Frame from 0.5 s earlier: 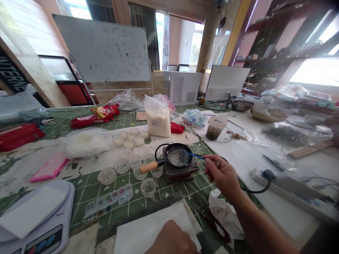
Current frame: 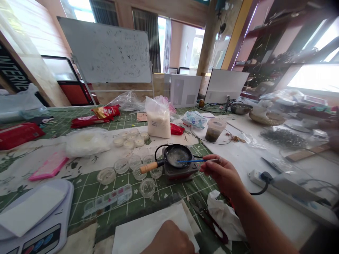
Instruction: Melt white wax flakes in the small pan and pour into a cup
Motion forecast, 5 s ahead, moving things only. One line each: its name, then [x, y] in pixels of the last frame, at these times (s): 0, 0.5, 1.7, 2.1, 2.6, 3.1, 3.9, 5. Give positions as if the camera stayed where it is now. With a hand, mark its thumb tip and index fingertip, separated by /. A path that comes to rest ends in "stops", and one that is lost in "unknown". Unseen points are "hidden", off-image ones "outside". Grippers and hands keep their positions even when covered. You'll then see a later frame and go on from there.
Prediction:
small black pan with wooden handle: [177, 157] [177, 157] [179, 156] [180, 157] [159, 159] [127, 186] [133, 185] [137, 178]
blue stirring stick: [194, 161] [198, 159] [215, 153] [223, 143] [210, 146] [194, 146] [214, 142] [190, 165]
small red electric hot plate: [181, 171] [181, 171] [181, 171] [181, 171] [181, 171] [175, 165] [182, 153] [182, 153]
right hand: [208, 160]/[206, 158] [211, 154]/[211, 156] [222, 149]/[223, 152] [227, 160]/[223, 149] [194, 168]/[196, 155] [172, 176]/[177, 155] [193, 162]/[198, 145] [208, 180]/[198, 170]

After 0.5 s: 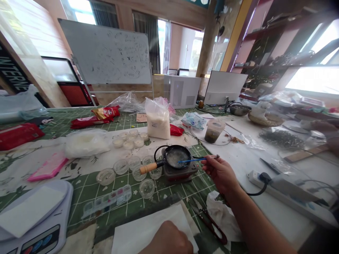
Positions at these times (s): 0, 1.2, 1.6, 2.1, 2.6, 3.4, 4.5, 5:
small black pan with wooden handle: [177, 157] [179, 157] [179, 157] [159, 159] [127, 186] [133, 185] [136, 179] [140, 178]
blue stirring stick: [197, 159] [214, 154] [222, 144] [209, 147] [193, 146] [213, 143] [189, 166] [188, 170]
small red electric hot plate: [180, 171] [180, 171] [180, 171] [180, 171] [174, 166] [182, 153] stops
right hand: [210, 155]/[210, 157] [221, 150]/[222, 153] [226, 160]/[222, 150] [193, 168]/[196, 156] [172, 176]/[177, 156] [193, 162]/[197, 146] [207, 181]/[197, 171] [208, 185]/[197, 176]

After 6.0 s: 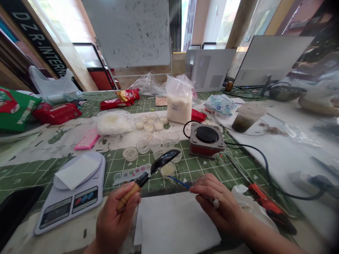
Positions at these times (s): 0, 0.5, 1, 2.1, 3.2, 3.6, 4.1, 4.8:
small black pan with wooden handle: [165, 161] [167, 162] [167, 162] [170, 166] [167, 167] [166, 164] [154, 156] [158, 158]
blue stirring stick: [188, 186] [186, 178] [184, 180] [193, 176] [184, 182] [188, 177] [189, 160] [174, 149]
left hand: [135, 196]/[131, 186] [136, 194]/[135, 185] [135, 194]/[134, 185] [140, 200]/[138, 190] [138, 199]/[134, 189] [135, 197]/[132, 189] [125, 180]/[128, 183] [129, 187]/[134, 196]
right hand: [200, 198]/[192, 193] [198, 188]/[189, 181] [196, 189]/[187, 185] [198, 185]/[190, 180] [197, 186]/[189, 184] [199, 188]/[191, 185] [197, 171]/[188, 167] [213, 178]/[207, 168]

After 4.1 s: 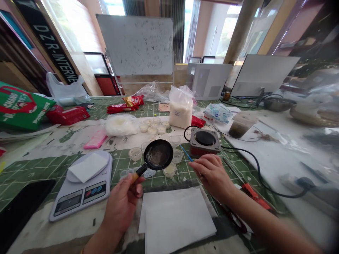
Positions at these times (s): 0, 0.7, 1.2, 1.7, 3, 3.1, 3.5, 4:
small black pan with wooden handle: [158, 155] [162, 156] [164, 159] [168, 163] [141, 149] [141, 150] [146, 150] [90, 158]
blue stirring stick: [190, 157] [177, 149] stops
crumpled white tissue: hidden hidden [239, 196] [184, 147] [187, 153] [187, 154] [221, 171] hidden
left hand: [133, 174]/[136, 177] [136, 181]/[141, 188] [149, 191]/[154, 203] [151, 193]/[154, 207] [131, 183]/[141, 192] [132, 183]/[141, 191] [136, 178]/[138, 189] [78, 181]/[78, 190]
right hand: [196, 168]/[189, 164] [210, 175]/[205, 167] [250, 199]/[244, 197] [189, 143]/[185, 136] [193, 154]/[188, 153] [192, 154]/[187, 154] [224, 172]/[222, 174] [203, 182]/[200, 175]

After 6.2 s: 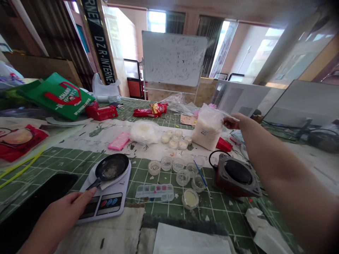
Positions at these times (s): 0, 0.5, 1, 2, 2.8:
small black pan with wooden handle: hidden hidden hidden [198, 156] [197, 180]
white plastic spoon: hidden [227, 116] [224, 121] [212, 136] [205, 159]

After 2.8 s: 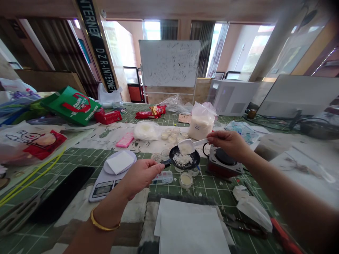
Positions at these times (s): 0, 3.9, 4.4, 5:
small black pan with wooden handle: [184, 157] [138, 154] [143, 156] [148, 160]
white plastic spoon: [193, 145] [152, 131] [153, 147] [156, 145]
left hand: [167, 164]/[159, 173] [124, 167]/[121, 176] [126, 168]/[125, 177] [131, 170]/[128, 179]
right hand: [208, 140]/[206, 140] [161, 129]/[161, 131] [165, 145]/[162, 144] [171, 144]/[170, 144]

